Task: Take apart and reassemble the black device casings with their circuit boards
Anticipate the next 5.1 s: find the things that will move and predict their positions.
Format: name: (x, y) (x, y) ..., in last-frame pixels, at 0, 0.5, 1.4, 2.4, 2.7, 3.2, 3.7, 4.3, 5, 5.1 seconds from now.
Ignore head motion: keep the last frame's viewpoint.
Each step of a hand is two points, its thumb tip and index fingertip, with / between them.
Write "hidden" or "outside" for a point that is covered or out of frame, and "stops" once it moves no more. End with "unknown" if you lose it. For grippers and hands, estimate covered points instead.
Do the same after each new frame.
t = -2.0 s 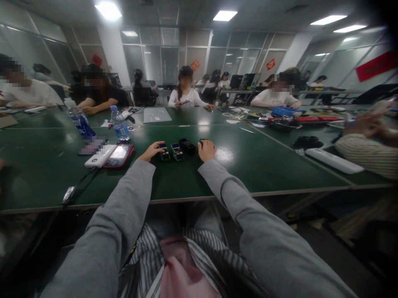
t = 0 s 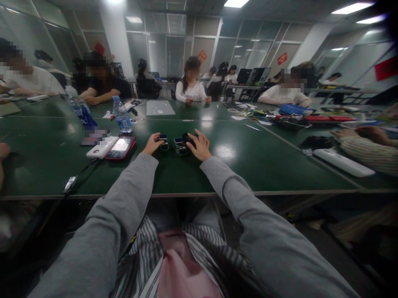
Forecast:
black device casing: (188, 141) (185, 141) (181, 142) (181, 141) (180, 142) (191, 139) (190, 139) (187, 140) stops
left hand: (164, 142)/(161, 133) (164, 140)/(162, 132) (177, 143)/(176, 133) unknown
right hand: (188, 143)/(189, 134) (177, 142)/(179, 132) (188, 138)/(186, 131) (181, 142)/(181, 138) (183, 140)/(181, 137) (189, 141)/(190, 136) (189, 141)/(190, 138) stops

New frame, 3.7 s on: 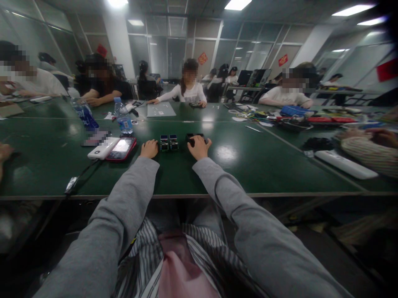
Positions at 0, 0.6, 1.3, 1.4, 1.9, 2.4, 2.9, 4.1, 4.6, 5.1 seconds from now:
black device casing: (190, 140) (187, 141) (184, 142) (185, 142) (189, 143) (189, 143) (189, 143) (195, 143) (231, 146) (281, 150)
black device casing: (200, 137) (200, 137) (200, 137) (200, 137) (199, 141) (201, 144) (201, 141) (202, 140) (236, 144) (274, 149)
right hand: (190, 142)/(191, 139) (188, 143)/(187, 140) (185, 144)/(187, 141) (188, 142)/(189, 140) (202, 136)/(200, 135) (210, 138)/(209, 139) (208, 138)/(207, 139) (199, 149)/(202, 147) unknown

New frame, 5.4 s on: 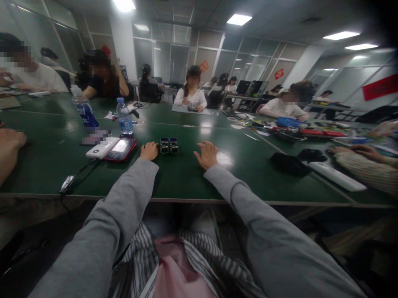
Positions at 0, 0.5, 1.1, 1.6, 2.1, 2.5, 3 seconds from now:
green circuit board with components: (174, 146) (175, 146) (177, 147) (178, 146) (179, 148) (181, 146) (183, 147)
right hand: (197, 152)/(199, 145) (175, 154)/(174, 151) (180, 149)/(179, 148) (185, 148)/(182, 146) (189, 147)/(185, 145) (192, 146)/(189, 146) (193, 148)/(190, 147)

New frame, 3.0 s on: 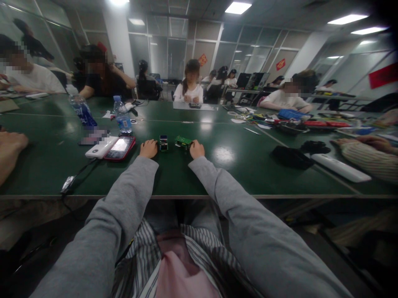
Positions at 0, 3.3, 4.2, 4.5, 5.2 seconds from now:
green circuit board with components: (164, 143) (164, 143) (175, 142) (178, 144) (184, 142)
right hand: (193, 144)/(190, 143) (280, 134)/(295, 133) (178, 147)/(177, 143) (182, 140)/(183, 144) (189, 138)/(189, 141)

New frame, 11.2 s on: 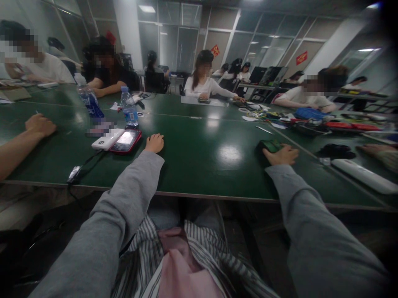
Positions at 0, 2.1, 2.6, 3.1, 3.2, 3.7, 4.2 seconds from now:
green circuit board with components: (269, 147) (189, 145) (188, 141) hidden hidden hidden hidden
green circuit board with components: (274, 144) (191, 139) (191, 136) hidden hidden hidden hidden
black device casing: (263, 152) (188, 149) (189, 145) (195, 140) (195, 139) (194, 139) (189, 138)
black device casing: (276, 146) (196, 141) (198, 138) (200, 133) (200, 132) (198, 132) (194, 133)
left hand: (163, 140)/(164, 136) (183, 140)/(186, 137) (182, 138)/(185, 134) (184, 142)/(188, 137) (184, 142)/(188, 138) (184, 146)/(190, 141) (175, 135)/(179, 130)

